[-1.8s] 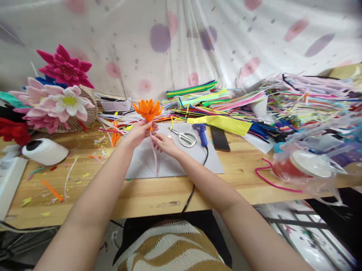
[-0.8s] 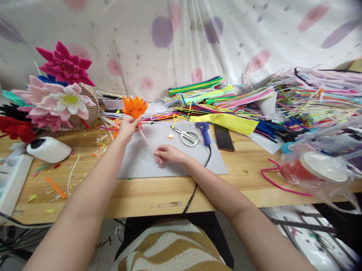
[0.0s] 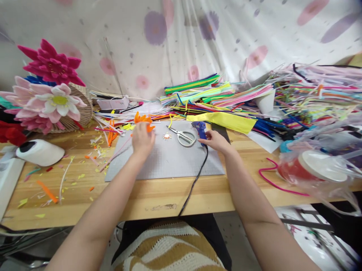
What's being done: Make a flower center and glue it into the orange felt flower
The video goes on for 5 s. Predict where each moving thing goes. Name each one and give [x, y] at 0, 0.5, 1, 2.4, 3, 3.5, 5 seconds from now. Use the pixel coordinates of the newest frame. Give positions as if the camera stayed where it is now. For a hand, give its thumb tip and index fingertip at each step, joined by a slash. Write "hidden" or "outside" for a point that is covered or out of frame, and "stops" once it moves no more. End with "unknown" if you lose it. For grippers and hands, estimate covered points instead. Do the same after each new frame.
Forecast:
small orange and white flower center: [167, 137] [166, 139] [165, 140] [165, 139] [160, 138] [154, 136] [159, 141]
left hand: [151, 133]/[149, 125] [166, 135]/[167, 136] [165, 135]/[165, 138] [167, 138]/[165, 140] [161, 136]/[159, 138] [153, 133]/[151, 135] [161, 142]/[154, 136]
right hand: [198, 141]/[204, 137] [198, 136]/[201, 138] [186, 139]/[191, 134] [166, 140]/[174, 134] [174, 132]/[178, 133] [178, 134]/[179, 133] [181, 128]/[182, 129]

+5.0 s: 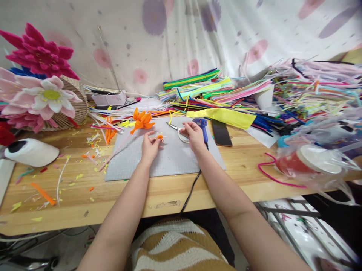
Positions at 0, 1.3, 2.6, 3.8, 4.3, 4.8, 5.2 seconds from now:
blue hot glue gun: [202, 125] [202, 125] [194, 124] [185, 135] stops
right hand: [183, 123]/[184, 125] [170, 140]/[167, 139] [187, 131]/[187, 129] [180, 140]/[184, 143] [179, 140]/[184, 143] stops

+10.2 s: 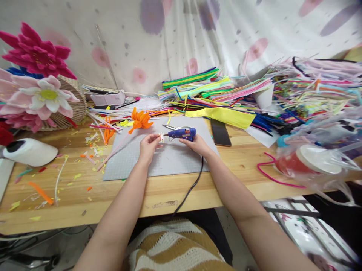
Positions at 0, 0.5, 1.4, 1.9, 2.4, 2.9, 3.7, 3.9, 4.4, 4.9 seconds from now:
small orange and white flower center: [162, 137] [162, 136] [162, 136] [161, 135] [161, 136] [162, 136] [159, 133] [162, 130] [160, 132] [164, 134]
blue hot glue gun: [184, 133] [184, 134] [184, 134] [183, 135] [184, 135] [188, 132] [202, 125] [206, 124] [203, 127] [203, 127]
right hand: [179, 140]/[179, 138] [179, 141]/[180, 139] [179, 141]/[179, 138] [179, 142]/[179, 139] [179, 142]/[178, 139] [183, 137]/[184, 137] [196, 129]/[201, 130] [199, 128]/[205, 127] [200, 125]/[211, 121] [168, 133]/[169, 134]

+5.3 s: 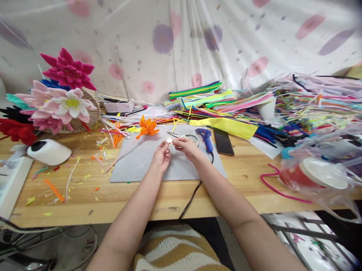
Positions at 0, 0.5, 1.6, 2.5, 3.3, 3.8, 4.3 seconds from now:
orange flower with pink stem: [148, 127] [149, 126] hidden [149, 140] stops
small orange and white flower center: [170, 141] [177, 138] [167, 139] hidden hidden [149, 139] [147, 137]
left hand: [169, 143]/[166, 142] [154, 136]/[150, 133] unknown
right hand: [172, 141]/[173, 142] [179, 138]/[180, 140] [170, 140]/[168, 142] [154, 143]/[158, 145] [153, 142]/[155, 145] [163, 145]/[159, 141] [162, 149]/[153, 143]

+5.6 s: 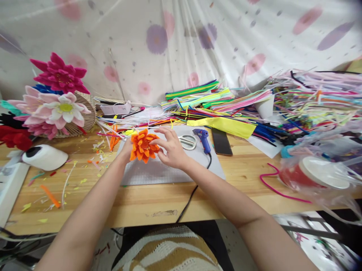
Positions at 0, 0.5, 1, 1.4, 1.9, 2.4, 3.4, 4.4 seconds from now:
orange flower with pink stem: [144, 145] [149, 148] [155, 151] [120, 126] [140, 141] [142, 145] [146, 149] [144, 148]
right hand: [159, 149]/[151, 145] [154, 149]/[159, 133] [157, 144]/[158, 141] [168, 135]/[169, 131] [168, 138]/[167, 138] [148, 151]/[144, 147] [152, 149]/[151, 145] [152, 158]/[144, 150]

